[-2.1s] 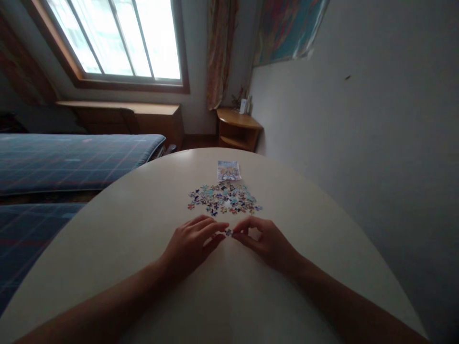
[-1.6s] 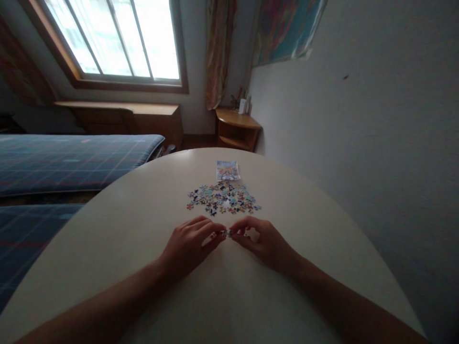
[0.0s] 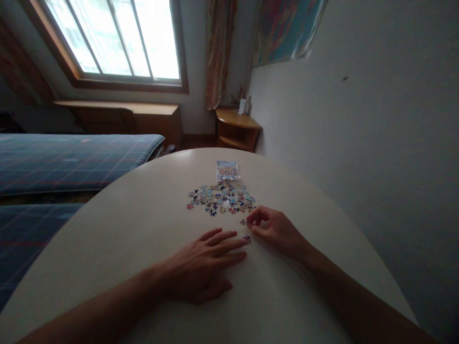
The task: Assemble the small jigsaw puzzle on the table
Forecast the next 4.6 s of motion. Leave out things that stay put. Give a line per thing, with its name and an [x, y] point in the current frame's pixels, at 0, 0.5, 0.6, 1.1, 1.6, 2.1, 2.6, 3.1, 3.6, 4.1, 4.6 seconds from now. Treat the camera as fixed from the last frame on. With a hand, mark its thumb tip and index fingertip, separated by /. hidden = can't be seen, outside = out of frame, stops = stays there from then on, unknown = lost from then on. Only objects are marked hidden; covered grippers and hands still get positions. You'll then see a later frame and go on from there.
pink and purple puzzle piece: [244, 222] [244, 231] stops
right hand: [249, 225]/[248, 223] [250, 233]/[248, 231] [250, 234]/[247, 231] [250, 235]/[246, 232] [250, 235]/[246, 232] [249, 237]/[245, 233] [248, 234]/[246, 233] [249, 232]/[246, 232] [246, 232]/[246, 233] [245, 232]/[246, 234] [255, 215]/[253, 212]

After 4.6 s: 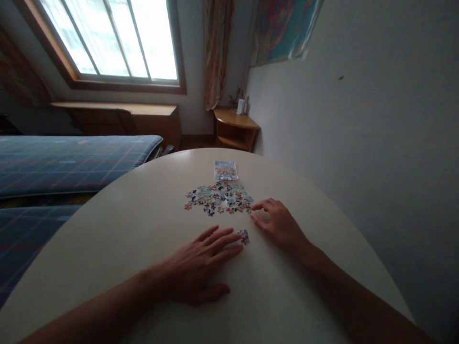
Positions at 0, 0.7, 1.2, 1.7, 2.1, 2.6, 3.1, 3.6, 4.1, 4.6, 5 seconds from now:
blue puzzle piece: [255, 208] [256, 208] [254, 210] [234, 226] [227, 233] [227, 231] [227, 232] [229, 233] [228, 234] stops
left hand: [226, 293]/[247, 250] [226, 278]/[244, 248] [224, 257]/[237, 235] [218, 236]/[224, 225] [222, 237]/[225, 232] [221, 233]/[223, 230] [222, 236]/[223, 229] [222, 237]/[226, 236] [222, 237]/[224, 238] stops
right hand: [253, 215]/[251, 211] [257, 211]/[255, 205] [257, 212]/[256, 211] [239, 229]/[238, 226] [232, 237]/[233, 234] [232, 236]/[232, 228] [233, 235]/[232, 231] [232, 236]/[232, 232] [231, 237]/[231, 234] [232, 235]/[233, 237] [232, 235]/[232, 239]

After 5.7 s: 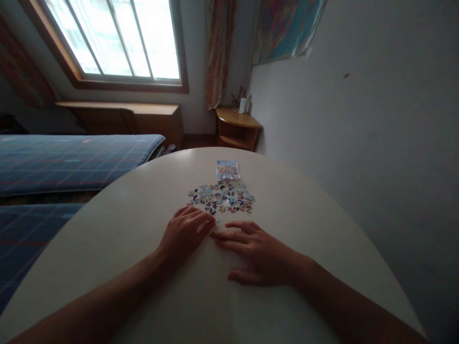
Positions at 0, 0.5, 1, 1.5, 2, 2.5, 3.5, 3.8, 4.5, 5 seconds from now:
multicolored puzzle piece: hidden hidden hidden hidden [249, 209] [249, 209] [250, 209] [242, 216] [232, 233] [230, 231]
left hand: [212, 222]/[213, 223] [212, 222]/[213, 223] [212, 222]/[214, 224] [212, 221]/[215, 221] [211, 222]/[213, 222] [210, 222]/[213, 221] [210, 222]/[213, 221] [217, 226]/[220, 222] [226, 234]/[230, 230] [224, 231]/[228, 227]
right hand: [229, 280]/[214, 241] [231, 284]/[215, 248] [230, 284]/[215, 247] [253, 210]/[249, 196] [255, 210]/[253, 196] [250, 211]/[246, 202] [249, 212]/[249, 207] [240, 222]/[245, 213] [225, 242]/[238, 230] [229, 239]/[235, 228]

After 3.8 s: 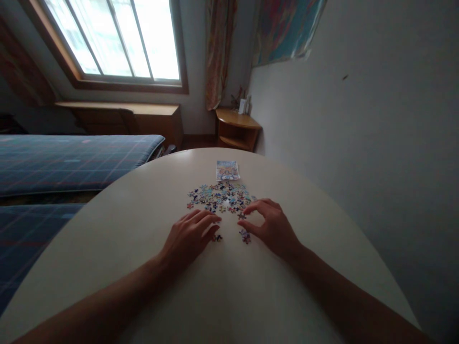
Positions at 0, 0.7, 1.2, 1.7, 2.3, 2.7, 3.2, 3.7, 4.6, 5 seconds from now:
multicolored puzzle piece: [242, 216] [232, 233] [230, 231] [230, 233] [231, 233] [229, 230] [229, 227] [236, 220] [234, 225] [234, 226]
left hand: [217, 226]/[220, 222] [227, 234]/[230, 230] [224, 231]/[229, 227] [225, 233]/[227, 230] [226, 236]/[228, 231] [223, 232]/[225, 230] [221, 229]/[223, 227] [221, 235]/[227, 234] [223, 239]/[234, 231] [222, 241]/[236, 230]
right hand: [240, 222]/[245, 213] [225, 242]/[238, 230] [229, 239]/[236, 227] [227, 242]/[235, 231] [227, 242]/[237, 232] [228, 240]/[235, 229] [232, 232]/[235, 227] [241, 224]/[239, 218] [238, 229]/[238, 224] [238, 230]/[237, 225]

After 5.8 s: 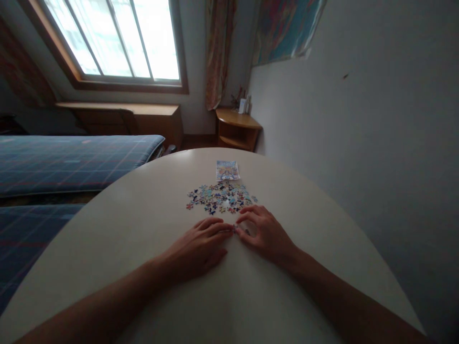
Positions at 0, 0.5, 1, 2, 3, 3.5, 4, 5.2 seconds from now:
left hand: [223, 250]/[238, 235] [223, 246]/[236, 235] [210, 221]/[212, 213] [205, 218]/[203, 202] [195, 205]/[199, 203] [195, 206]/[200, 203] [196, 207]/[198, 198] [193, 205]/[199, 197]
right hand: [238, 229]/[236, 224] [234, 232]/[228, 214] [235, 227]/[238, 205] [234, 231]/[237, 208] unknown

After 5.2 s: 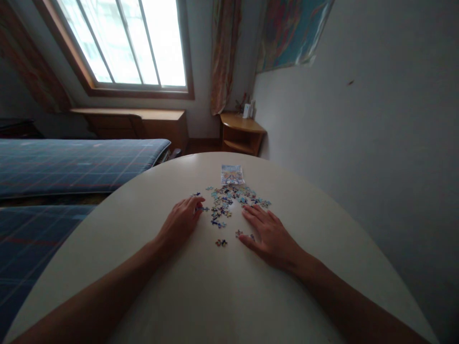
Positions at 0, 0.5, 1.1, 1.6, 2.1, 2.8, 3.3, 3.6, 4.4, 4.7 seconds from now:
blue and white puzzle piece: [205, 208] [204, 211] [205, 214] hidden hidden hidden [207, 214] [207, 215] [218, 220] [232, 235]
left hand: [199, 209]/[204, 201] [197, 210]/[206, 204] [200, 214]/[206, 206] [201, 218]/[208, 216] [199, 218]/[208, 216] [200, 217]/[209, 217] [200, 215]/[210, 212] [201, 214]/[210, 214] [215, 222]/[219, 220] [230, 238]/[232, 234]
right hand: [239, 236]/[240, 212] [238, 236]/[241, 212] [238, 237]/[241, 212] [238, 237]/[241, 212] [238, 237]/[241, 212] [238, 237]/[241, 212] [239, 237]/[240, 212] [239, 237]/[241, 212] [239, 234]/[241, 210] [233, 246]/[231, 236]

